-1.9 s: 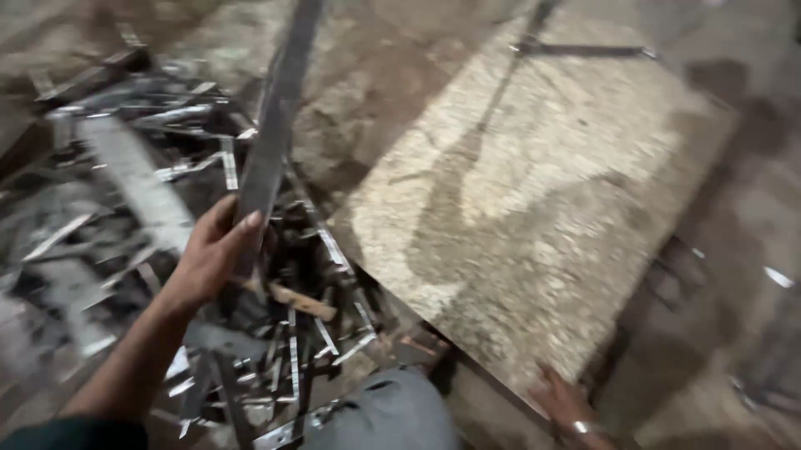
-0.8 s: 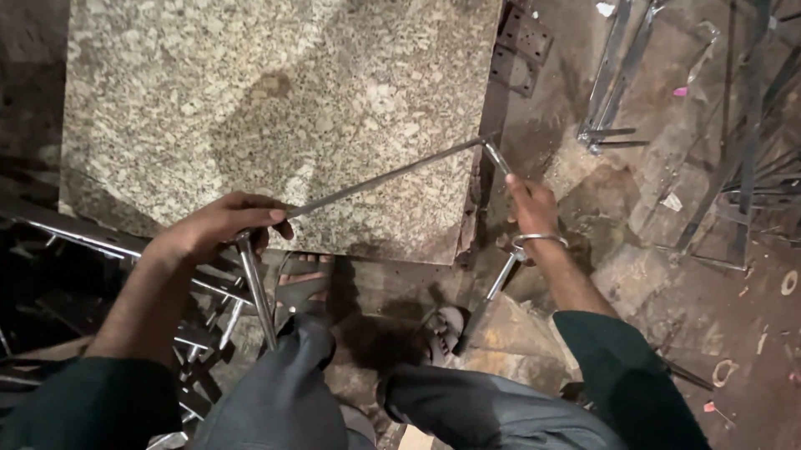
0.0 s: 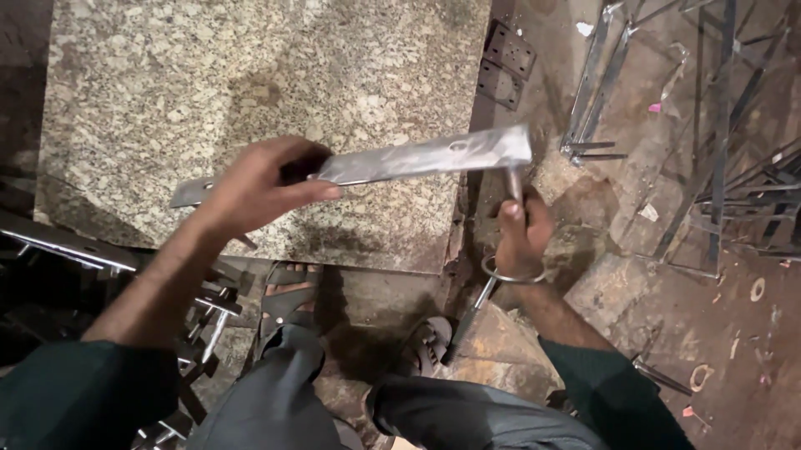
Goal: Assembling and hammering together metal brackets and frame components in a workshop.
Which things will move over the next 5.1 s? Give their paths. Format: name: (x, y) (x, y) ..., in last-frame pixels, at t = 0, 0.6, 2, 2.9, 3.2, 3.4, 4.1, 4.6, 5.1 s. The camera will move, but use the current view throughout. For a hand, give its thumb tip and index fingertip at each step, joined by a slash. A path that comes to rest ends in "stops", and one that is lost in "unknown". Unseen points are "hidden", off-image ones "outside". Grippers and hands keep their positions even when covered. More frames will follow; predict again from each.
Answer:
flat steel bracket with two rod legs: (369, 165) (309, 215) (322, 234) (337, 204) (336, 203) (341, 207) stops
left hand: (335, 199)/(328, 169) (410, 246)/(425, 186) (225, 238)/(229, 252) (213, 232)/(230, 230) (217, 226)/(224, 231) (220, 229)/(227, 235) (224, 228)/(234, 227) stops
right hand: (510, 204)/(504, 208) (464, 243)/(467, 233) (429, 241)/(429, 245) (456, 194)/(451, 203) (452, 200)/(447, 203) (453, 203)/(450, 212) (453, 215)/(451, 224) stops

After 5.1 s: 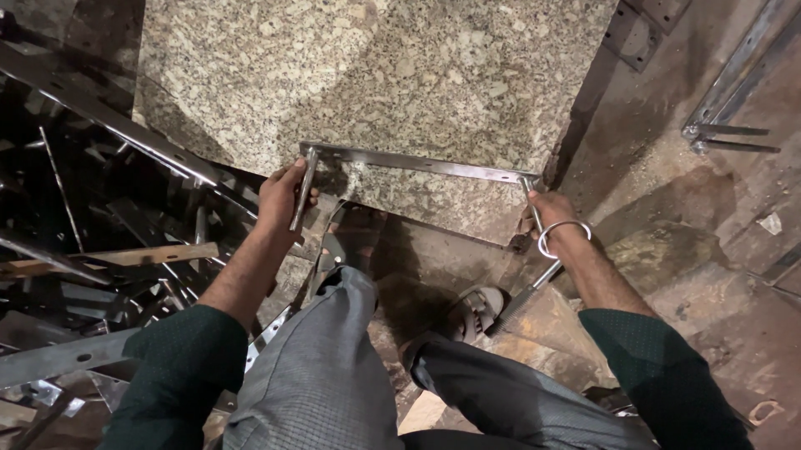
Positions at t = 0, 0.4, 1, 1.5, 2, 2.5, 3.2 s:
flat steel bracket with two rod legs: (419, 164) (413, 164) (410, 163) (410, 165) (407, 162) (406, 162) (406, 139)
left hand: (301, 162)/(310, 168) (298, 152)/(310, 162) (296, 155)/(303, 163) (297, 156)/(301, 167) (290, 155)/(297, 164) (291, 155)/(298, 167) (398, 171)/(406, 191)
right hand: (532, 193)/(528, 202) (538, 199)/(533, 193) (532, 191)/(529, 188) (531, 193)/(528, 189) (530, 191)/(529, 185) (530, 191)/(529, 185) (472, 258)/(469, 249)

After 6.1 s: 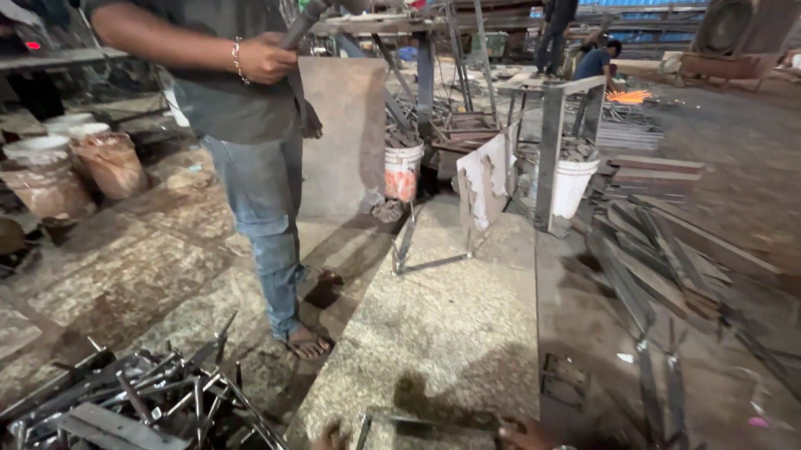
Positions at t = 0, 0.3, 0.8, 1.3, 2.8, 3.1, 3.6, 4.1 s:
flat steel bracket with two rod legs: (429, 424) outside outside outside (462, 412) (448, 396) (455, 380) (455, 386)
large steel-handled hammer: (304, 22) (304, 22) (334, 229) (493, 364) outside stops
right hand: (499, 430)/(497, 419) outside outside outside/(492, 435) outside outside outside outside

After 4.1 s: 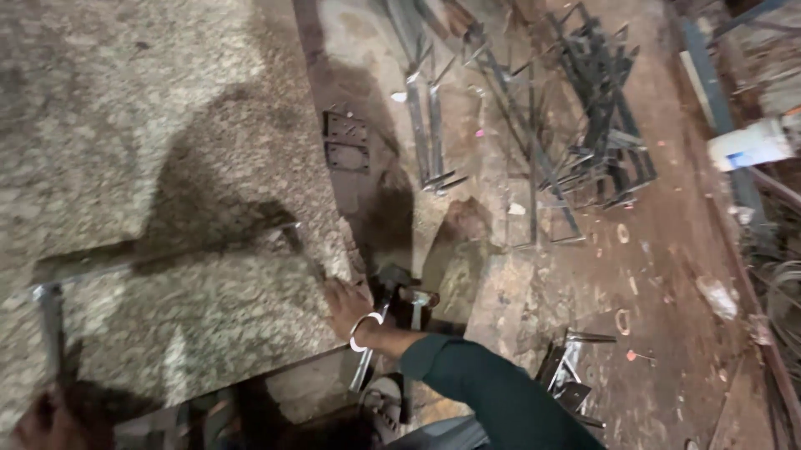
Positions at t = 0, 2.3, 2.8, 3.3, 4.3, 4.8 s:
flat steel bracket with two rod legs: (166, 256) hidden hidden (293, 318) (437, 300) (410, 299)
large steel-handled hammer: (376, 328) hidden hidden (364, 335) (457, 428) (446, 352)

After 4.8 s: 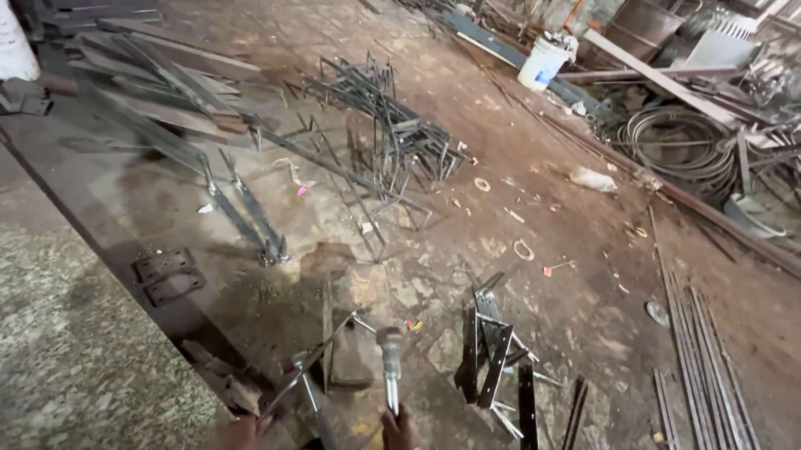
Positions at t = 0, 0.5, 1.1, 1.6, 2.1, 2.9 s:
large steel-handled hammer: (392, 381) (367, 371) (374, 383) (378, 377) (391, 360) (396, 371)
left hand: (268, 418)/(253, 421) (270, 416)/(256, 416) (275, 404)/(275, 395) (270, 415)/(281, 390) (278, 399)/(255, 429) (285, 426)/(276, 406)
right hand: (382, 409)/(386, 407) (359, 387)/(362, 393) (366, 400)/(371, 416) (374, 394)/(377, 413) (385, 362)/(385, 381) (394, 374)/(396, 393)

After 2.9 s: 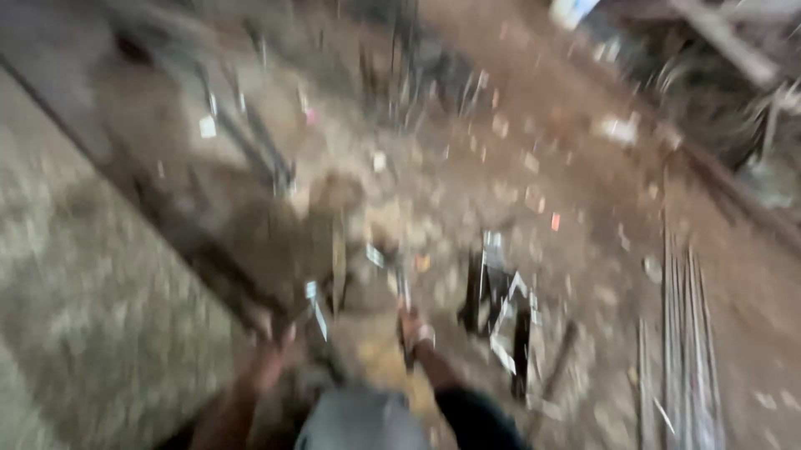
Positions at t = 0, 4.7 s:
flat steel bracket with two rod legs: (319, 294) (101, 361)
large steel-handled hammer: (404, 300) (331, 339)
left hand: (294, 339)/(284, 320) outside/(72, 435)
right hand: (403, 303)/(402, 320) (279, 345)/(253, 327)

